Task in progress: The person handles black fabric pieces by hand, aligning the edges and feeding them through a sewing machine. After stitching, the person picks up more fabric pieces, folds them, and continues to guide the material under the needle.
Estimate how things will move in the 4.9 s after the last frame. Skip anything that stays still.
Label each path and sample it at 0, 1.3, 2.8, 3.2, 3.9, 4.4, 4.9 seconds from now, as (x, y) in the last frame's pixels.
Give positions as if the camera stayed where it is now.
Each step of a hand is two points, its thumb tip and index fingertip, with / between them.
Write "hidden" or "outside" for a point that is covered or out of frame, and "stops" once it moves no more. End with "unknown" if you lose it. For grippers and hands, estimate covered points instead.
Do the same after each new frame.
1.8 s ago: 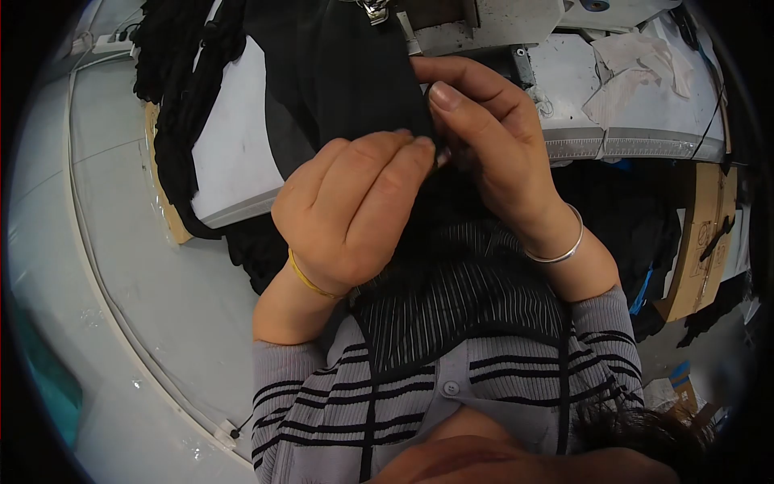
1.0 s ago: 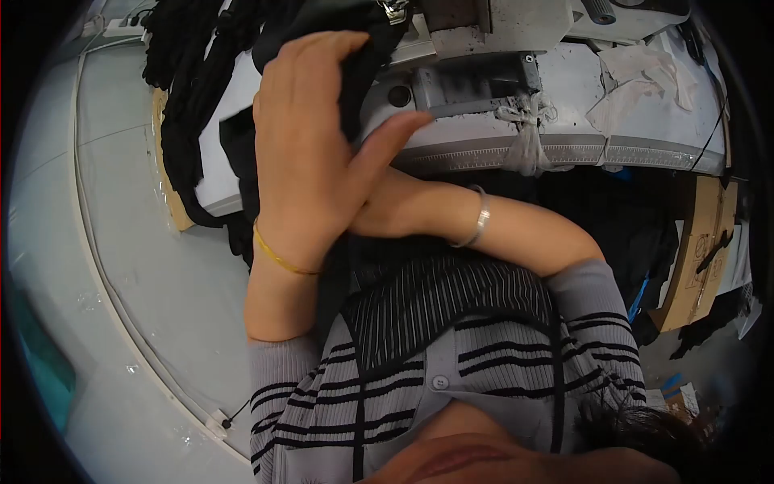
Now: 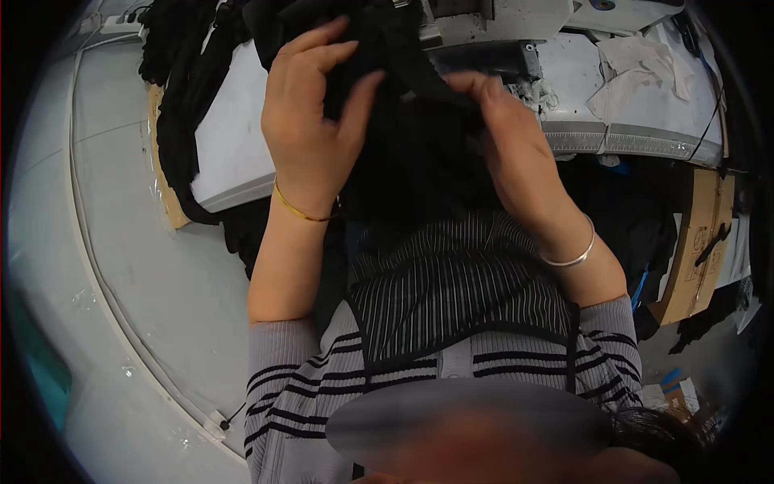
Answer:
black fabric garment: (393, 115) (407, 104) (347, 128) (382, 131) (373, 107) (352, 59) (360, 48)
left hand: (374, 76)/(350, 43) (395, 69)/(387, 55) (230, 95)/(222, 74) (345, 89)/(328, 43) (267, 107)/(264, 107) (412, 123)/(416, 109) (416, 123)/(416, 112)
right hand: (452, 103)/(425, 88) (434, 119)/(439, 89) (413, 169)/(426, 182) (466, 293)/(484, 266) (426, 86)/(431, 86) (444, 112)/(430, 70) (439, 114)/(440, 91)

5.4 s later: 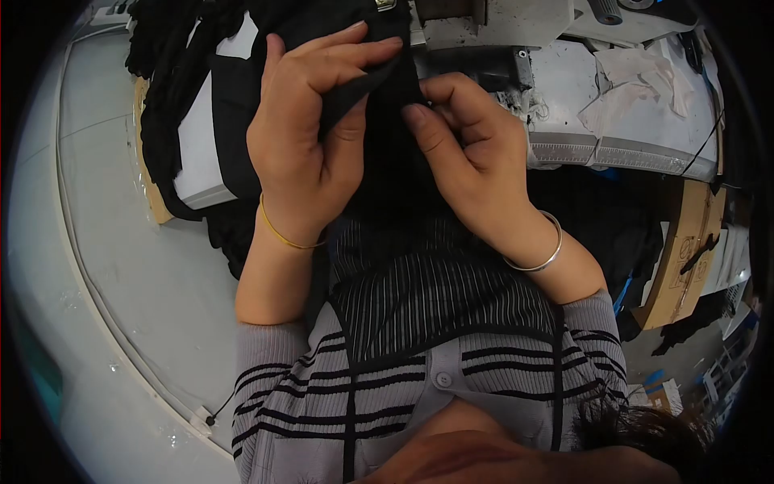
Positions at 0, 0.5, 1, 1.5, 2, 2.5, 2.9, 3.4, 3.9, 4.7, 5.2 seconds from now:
black fabric garment: (381, 109) (327, 185) (306, 220) (321, 213) (331, 190) (304, 151) (310, 134) (329, 138) (333, 134) (344, 128) (340, 98)
left hand: (360, 79)/(363, 74) (229, 241)/(228, 216) (237, 204)/(234, 192) (355, 258)/(359, 262) (329, 246)/(320, 251) (253, 277)/(216, 281) (296, 298)/(270, 308) (383, 307)/(378, 311) (395, 299)/(389, 301) (266, 169)/(246, 156) (400, 178)/(395, 180)
right hand: (409, 115)/(411, 104) (426, 236)/(437, 233) (398, 261)/(408, 252) (400, 262)/(399, 245) (413, 279)/(391, 235) (410, 81)/(409, 57) (408, 102)/(389, 99) (421, 142)/(390, 131) (405, 88)/(412, 74) (412, 107)/(419, 38) (415, 143)/(411, 87)

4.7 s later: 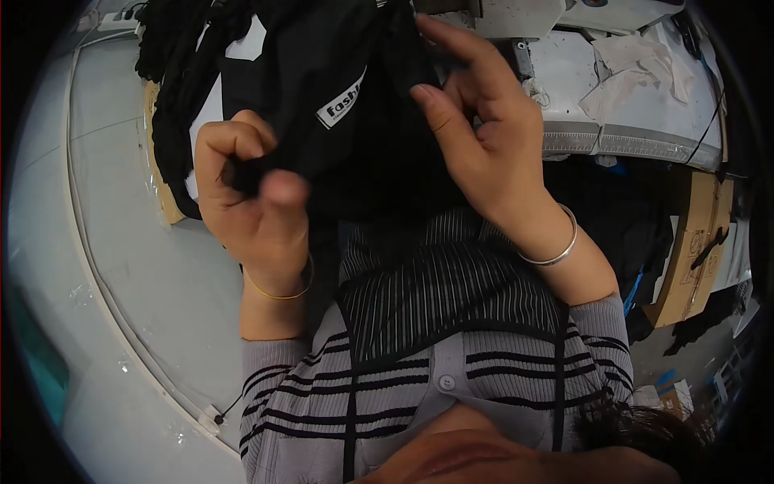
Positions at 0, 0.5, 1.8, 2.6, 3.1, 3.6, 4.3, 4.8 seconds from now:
black fabric garment: (357, 115) (351, 89) (373, 94) (390, 125) (359, 130) (356, 94) (340, 52) (377, 96)
left hand: (281, 152)/(262, 142) (411, 164)/(407, 163) (333, 64)/(344, 50) (382, 43)/(400, 20) (336, 46)/(334, 35) (311, 74)/(296, 58) (403, 121)/(406, 109) (339, 67)/(347, 51)
right hand: (420, 97)/(424, 32) (424, 133)/(419, 79) (408, 108)/(394, 36) (394, 72)/(396, 65) (354, 114)/(361, 107) (406, 93)/(412, 74) (417, 109)/(410, 70) (412, 82)/(415, 66)

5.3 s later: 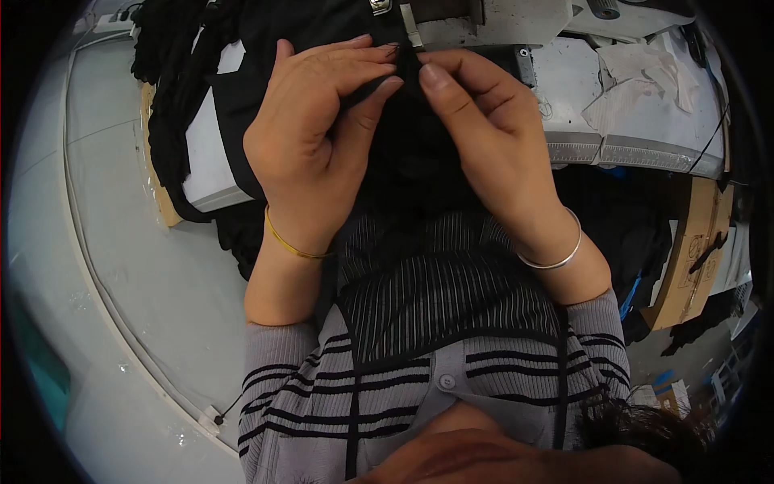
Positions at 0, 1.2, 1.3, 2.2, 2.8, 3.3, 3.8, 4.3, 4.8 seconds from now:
black fabric garment: (393, 121) (395, 130) (389, 129) (368, 108) (405, 126) (351, 98) (362, 131) (342, 129) (305, 158)
left hand: (384, 80)/(380, 72) (378, 60)/(383, 53) (369, 49)/(377, 40) (340, 41)/(342, 26) (396, 60)/(400, 45) (328, 111)/(301, 87) (336, 136)/(290, 111) (282, 143)/(303, 135) (153, 128)/(179, 69)
right hand: (419, 81)/(408, 69) (423, 128)/(419, 93) (415, 115)/(407, 76) (426, 111)/(400, 58) (440, 110)/(433, 92) (407, 100)/(425, 79) (404, 161)/(404, 168) (410, 162)/(422, 159) (312, 165)/(306, 136)

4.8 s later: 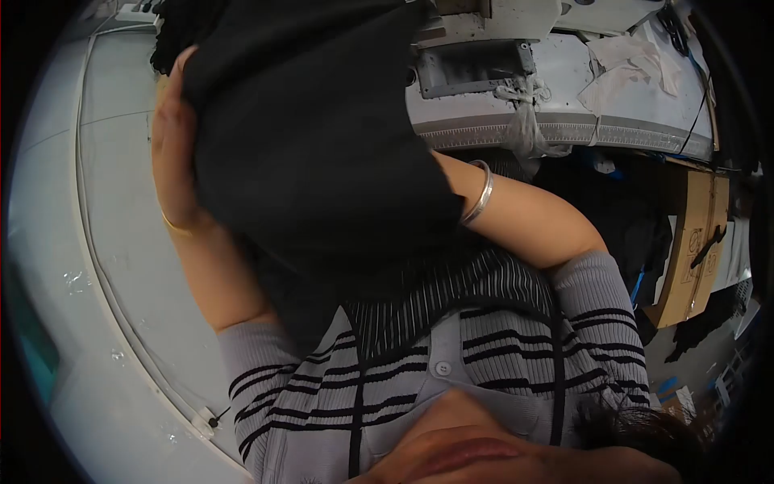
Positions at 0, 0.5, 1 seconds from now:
black fabric garment: (314, 133) (352, 50) (349, 41)
left hand: (174, 85)/(205, 38) (351, 56)/(314, 14) (361, 34)/(348, 7)
right hand: (320, 146)/(315, 118) (391, 119)/(395, 89) (409, 102)/(413, 94)

